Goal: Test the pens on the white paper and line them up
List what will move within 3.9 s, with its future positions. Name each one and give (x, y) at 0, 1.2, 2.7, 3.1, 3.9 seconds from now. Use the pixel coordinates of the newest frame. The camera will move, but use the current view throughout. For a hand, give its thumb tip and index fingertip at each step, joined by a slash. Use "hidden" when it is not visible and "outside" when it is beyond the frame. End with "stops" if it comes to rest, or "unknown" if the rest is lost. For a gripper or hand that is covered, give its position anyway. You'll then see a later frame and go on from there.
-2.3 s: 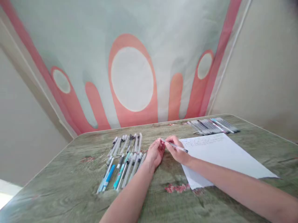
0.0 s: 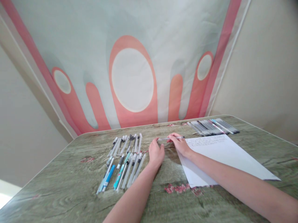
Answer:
clear pen with black end: (173, 138) (166, 147) (162, 144) (159, 142) (189, 128)
clear pen cap: (159, 140) (157, 138) (154, 138) (151, 137) (184, 124)
left hand: (163, 145)/(160, 139) (160, 139)/(156, 137) (160, 140)/(154, 135) (158, 139)/(149, 135) (184, 161)/(185, 155)
right hand: (170, 136)/(169, 138) (164, 150)/(161, 146) (164, 153)/(162, 152) (163, 151)/(158, 149) (192, 130)/(192, 131)

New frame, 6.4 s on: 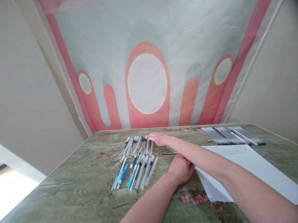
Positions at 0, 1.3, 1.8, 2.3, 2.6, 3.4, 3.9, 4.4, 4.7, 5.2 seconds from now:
clear pen with black end: (151, 146) hidden (173, 145) (174, 145) (177, 146) (171, 140) (146, 134) (150, 135) (152, 135) (172, 139)
left hand: (196, 165)/(198, 156) (186, 155)/(187, 152) (174, 152)/(173, 144) (172, 151)/(169, 142) (172, 149)/(168, 142) (172, 138)/(172, 139) (139, 132)/(141, 134) (144, 133)/(145, 135) (147, 133)/(147, 135) (164, 138)/(166, 139)

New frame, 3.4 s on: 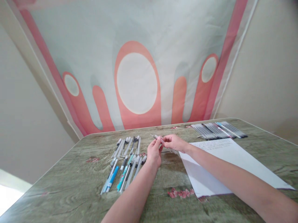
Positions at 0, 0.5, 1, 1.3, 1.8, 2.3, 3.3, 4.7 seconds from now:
clear pen with black end: (159, 140) (137, 135) (140, 136) (142, 135) (161, 139) (149, 135) (157, 142) (158, 141)
small black pen end plug: hidden (157, 143) (157, 143) (157, 143) hidden hidden (166, 137) (166, 137)
left hand: (160, 138)/(161, 138) (129, 133)/(131, 136) (134, 134)/(135, 136) (137, 134)/(137, 136) (154, 138)/(156, 139) (144, 138)/(146, 137) (151, 143)/(152, 143) (151, 142)/(152, 144)
right hand: (163, 145)/(162, 146) (167, 137)/(164, 136) (166, 137)/(163, 137) (166, 136)/(164, 135) (169, 128)/(165, 129) (164, 147)/(155, 144) (167, 137)/(165, 134) (168, 138)/(167, 137)

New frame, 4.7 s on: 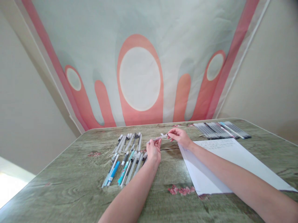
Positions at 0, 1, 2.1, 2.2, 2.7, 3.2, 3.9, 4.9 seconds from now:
right hand: (170, 135)/(169, 134) (169, 135)/(168, 134) (169, 136)/(169, 137) (169, 136)/(169, 138) (170, 134)/(171, 142) (170, 135)/(171, 139) (170, 135)/(172, 143) (170, 136)/(170, 140)

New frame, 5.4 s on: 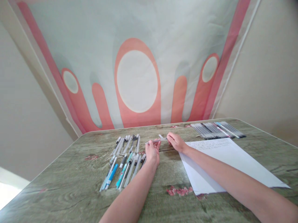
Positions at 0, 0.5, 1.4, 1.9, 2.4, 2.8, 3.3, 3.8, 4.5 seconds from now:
clear pen with black end: (157, 140) (158, 140) (176, 128) (215, 129) (246, 137) (247, 136) (245, 136) (246, 136) (248, 137)
small black pen end plug: hidden hidden (187, 129) (224, 132) (263, 136) (260, 132) (258, 132) (259, 132) (264, 134)
left hand: (152, 141)/(153, 141) (152, 140)/(153, 141) (174, 146)/(177, 143) (189, 164)/(192, 158) stops
right hand: (167, 137)/(169, 142) (168, 137)/(169, 143) (173, 126)/(166, 127) (207, 127)/(208, 129) (233, 138)/(234, 139) (235, 138)/(236, 141) (234, 138)/(235, 141) (234, 138)/(235, 142) (235, 137)/(235, 139)

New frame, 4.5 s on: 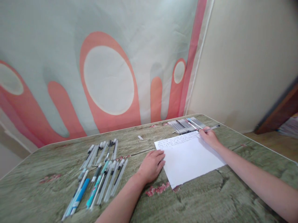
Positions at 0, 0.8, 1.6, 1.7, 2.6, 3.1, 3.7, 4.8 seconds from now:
clear pen with black end: (209, 129) hidden (146, 136) (152, 138) (156, 143) (157, 142) (157, 140) (159, 144)
small black pen end plug: (218, 126) hidden (151, 140) (158, 142) (165, 145) (166, 143) (167, 137) (169, 145)
left hand: (164, 162)/(168, 157) (155, 158)/(155, 159) (147, 149)/(148, 149) (145, 147)/(144, 144) (145, 146)/(147, 144) (144, 146)/(146, 145) (145, 146)/(146, 146) (138, 143)/(140, 144)

